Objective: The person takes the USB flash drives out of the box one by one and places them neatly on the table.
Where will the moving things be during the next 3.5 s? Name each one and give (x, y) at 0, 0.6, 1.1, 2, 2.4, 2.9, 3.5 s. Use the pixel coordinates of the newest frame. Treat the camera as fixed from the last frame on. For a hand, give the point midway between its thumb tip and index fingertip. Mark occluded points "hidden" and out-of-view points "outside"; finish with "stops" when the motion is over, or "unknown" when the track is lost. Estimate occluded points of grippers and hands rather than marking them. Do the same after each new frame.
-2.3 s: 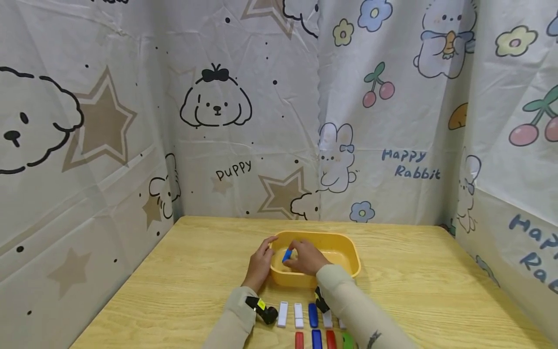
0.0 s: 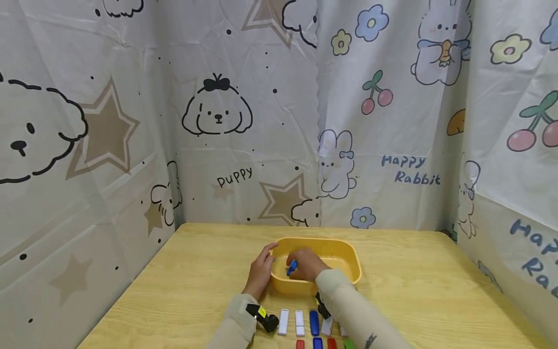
blue USB flash drive: (292, 267) (293, 264) (295, 263) (285, 326) (284, 338) (285, 344) hidden
right hand: (282, 267) (282, 266) (284, 266) (277, 324) (270, 337) (275, 346) (274, 348)

